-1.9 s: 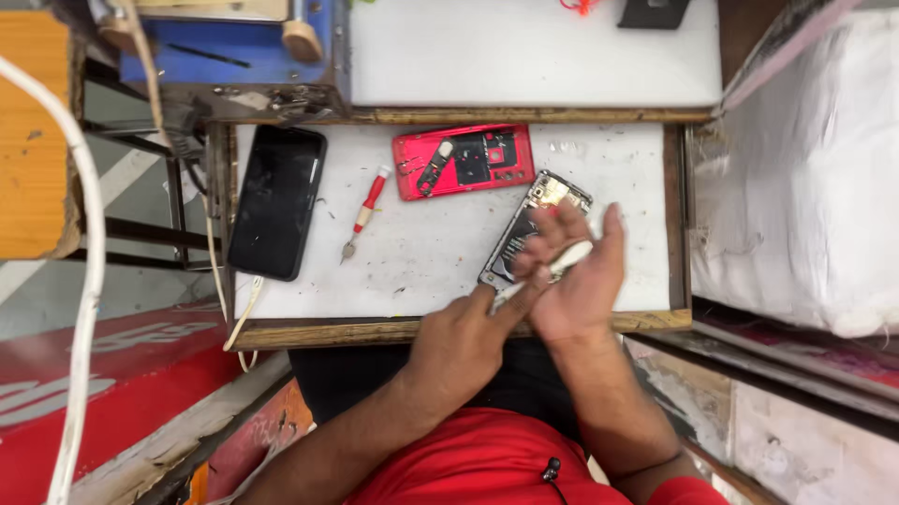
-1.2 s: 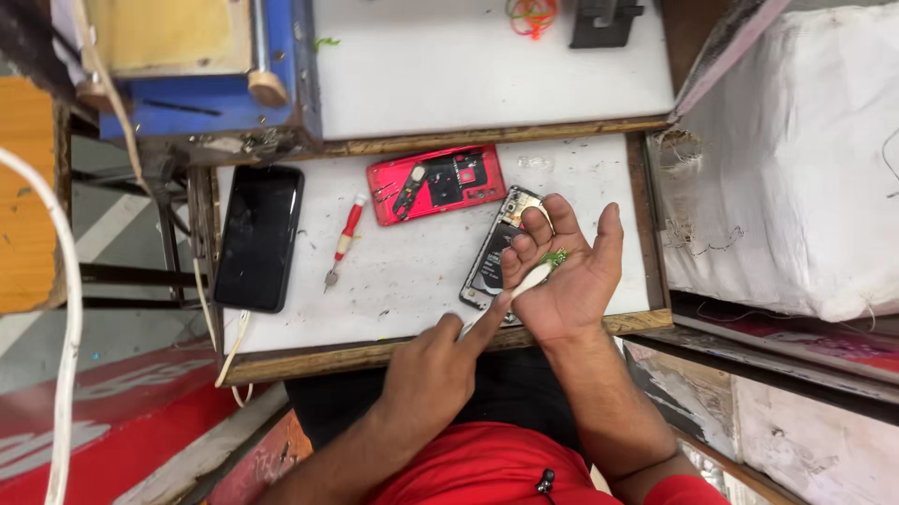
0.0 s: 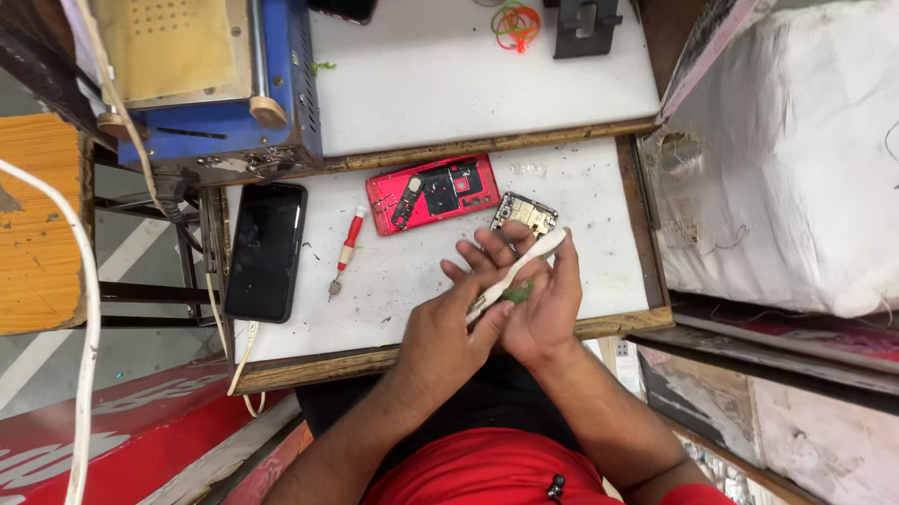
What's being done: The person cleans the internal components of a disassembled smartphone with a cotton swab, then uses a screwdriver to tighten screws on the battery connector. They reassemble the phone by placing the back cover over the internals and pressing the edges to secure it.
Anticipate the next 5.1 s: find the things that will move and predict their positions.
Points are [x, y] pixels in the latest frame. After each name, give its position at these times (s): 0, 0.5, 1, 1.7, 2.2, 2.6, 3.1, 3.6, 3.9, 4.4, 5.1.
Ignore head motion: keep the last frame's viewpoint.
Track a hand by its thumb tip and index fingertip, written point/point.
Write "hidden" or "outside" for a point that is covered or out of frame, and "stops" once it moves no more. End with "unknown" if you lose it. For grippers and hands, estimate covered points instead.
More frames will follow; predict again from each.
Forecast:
white toothbrush: [508, 278] [508, 303] [504, 309] [502, 311] [508, 304] [502, 309] [482, 319] [504, 318] stops
small green circuit board: [517, 292] [529, 297] [535, 289] [544, 277] [546, 276] [547, 275] [547, 282] [553, 284] [555, 278] [556, 275] [550, 279]
left hand: [501, 306]/[495, 272] [464, 347]/[497, 304] [469, 350]/[498, 309] [463, 356]/[496, 312] [476, 354]/[501, 307] [471, 353]/[498, 308] [448, 364]/[476, 322] [475, 353]/[509, 317] [475, 354]/[509, 314] [474, 354]/[505, 311] [470, 356]/[497, 314]
right hand: [569, 236]/[507, 231] [581, 228]/[536, 245] [585, 227]/[529, 248] [594, 227]/[533, 240] [596, 226]/[535, 242] [601, 224]/[547, 234] [626, 223]/[568, 234] [622, 228]/[560, 250] [624, 222]/[562, 244] [620, 221]/[558, 250] [616, 223]/[549, 239]

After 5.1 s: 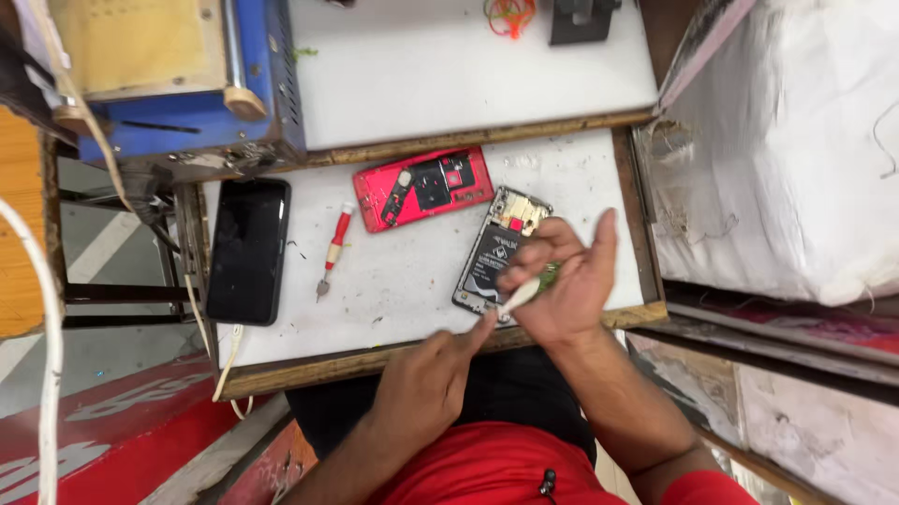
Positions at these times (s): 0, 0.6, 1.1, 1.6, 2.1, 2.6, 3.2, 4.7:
white toothbrush: [500, 311] [486, 316] [529, 309] [474, 256] [419, 80] [433, 69] [433, 69] hidden
small green circuit board: [548, 275] [526, 301] [527, 303] [507, 317] [537, 266] [504, 291] [458, 326] [486, 315]
left hand: [467, 355]/[495, 313] [491, 345]/[475, 308] [510, 331]/[501, 299] [486, 325]/[497, 314] [438, 154]/[411, 92] [489, 501]/[523, 485] [451, 329]/[452, 311] [476, 325]/[475, 298]
right hand: [615, 217]/[547, 235] [616, 231]/[548, 201] [604, 246]/[530, 206] [519, 326]/[506, 289] [563, 267]/[557, 255] [660, 460]/[646, 461] [547, 340]/[530, 319] [527, 336]/[523, 325]

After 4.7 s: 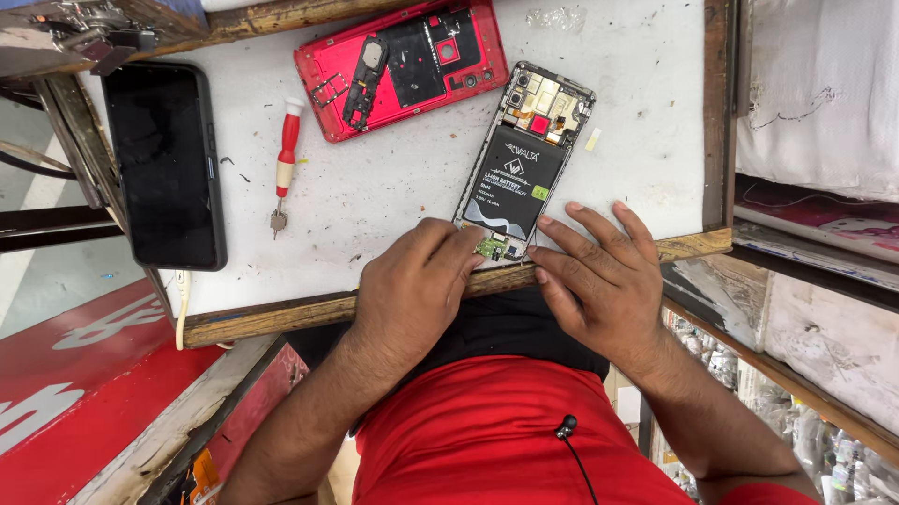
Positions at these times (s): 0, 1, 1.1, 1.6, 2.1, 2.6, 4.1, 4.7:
small green circuit board: [490, 248] [502, 246] stops
left hand: [478, 260]/[476, 228] [471, 266]/[486, 244] [469, 269]/[484, 247] [478, 264]/[489, 243] [481, 264]/[492, 239] [484, 257]/[482, 232] [478, 264]/[498, 231] [480, 260]/[495, 233]

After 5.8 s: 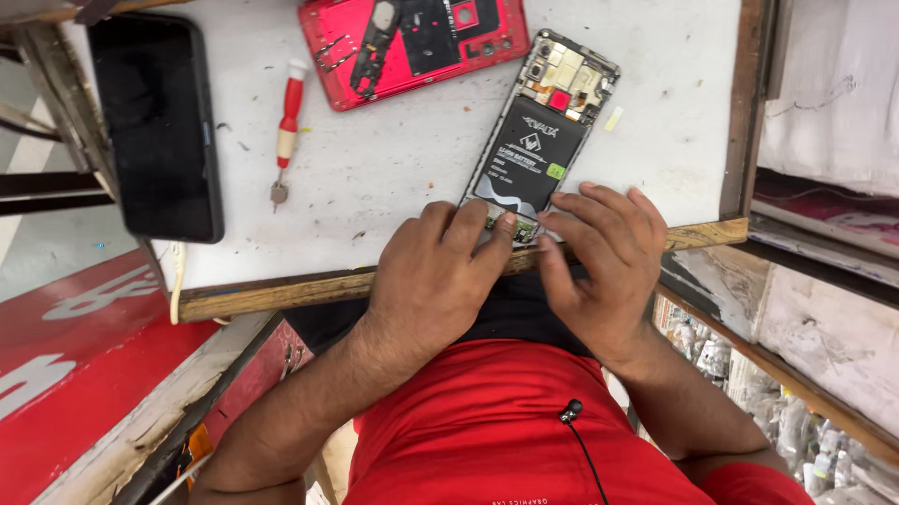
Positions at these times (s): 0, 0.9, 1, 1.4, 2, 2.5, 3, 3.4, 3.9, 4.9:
left hand: [490, 254]/[503, 220] [487, 247]/[495, 227] [488, 245]/[494, 227] [487, 245]/[498, 222] [533, 257]/[518, 255] [514, 250]/[501, 243] [514, 243]/[504, 231] [516, 241]/[511, 226] [523, 231]/[513, 223] [491, 247]/[504, 219]
right hand: [545, 238]/[545, 224] [557, 229]/[551, 221] [556, 229]/[552, 219] [573, 222]/[558, 212] [601, 226]/[571, 181] [563, 242]/[545, 223] [557, 250]/[539, 234] stops

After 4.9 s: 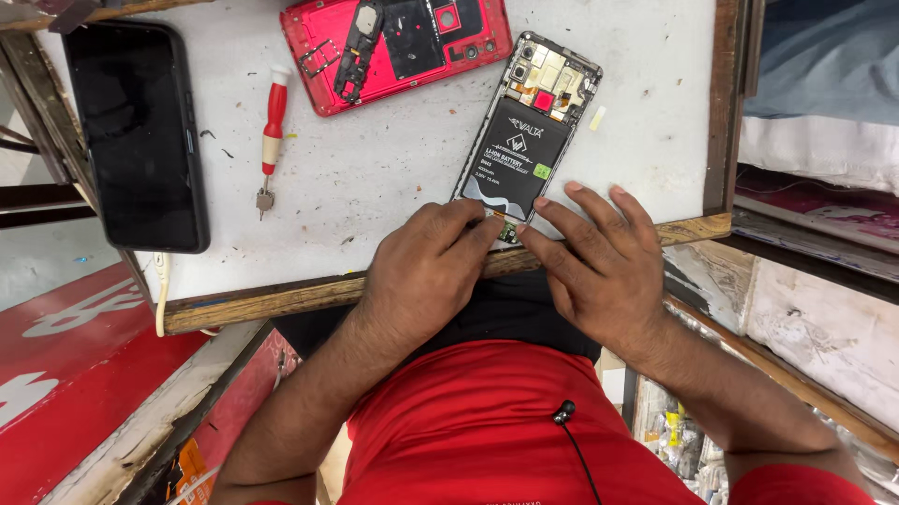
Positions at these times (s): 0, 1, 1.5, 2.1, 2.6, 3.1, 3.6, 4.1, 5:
left hand: [483, 246]/[495, 218] [491, 239]/[497, 215] [491, 246]/[500, 221] [494, 249]/[500, 224] [492, 253]/[498, 229] [484, 254]/[495, 227] [473, 258]/[486, 230] [482, 262]/[488, 232] [490, 227]/[479, 218]
right hand: [549, 253]/[526, 232] [557, 259]/[522, 236] [563, 255]/[532, 237] [547, 263]/[523, 239] [547, 265]/[522, 239] [541, 260]/[511, 233] [541, 255]/[508, 230] [552, 257]/[519, 237] [541, 260]/[512, 237]

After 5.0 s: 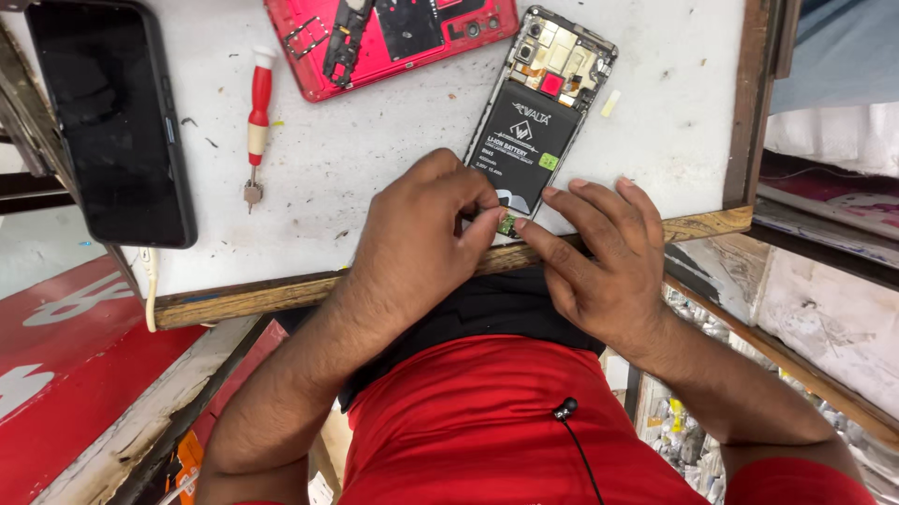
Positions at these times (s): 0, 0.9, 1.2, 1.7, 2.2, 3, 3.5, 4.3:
left hand: [496, 216]/[486, 207] [496, 210]/[483, 203] [497, 217]/[490, 190] [509, 215]/[494, 191] [519, 210]/[498, 180] [519, 214]/[499, 179] [518, 210]/[500, 178] [405, 149]/[390, 140]
right hand: [550, 250]/[520, 226] [549, 248]/[517, 222] [548, 246]/[518, 220] [587, 227]/[565, 196] [564, 238]/[545, 211] [563, 255]/[541, 224] [570, 241]/[545, 220] [580, 165]/[578, 109]

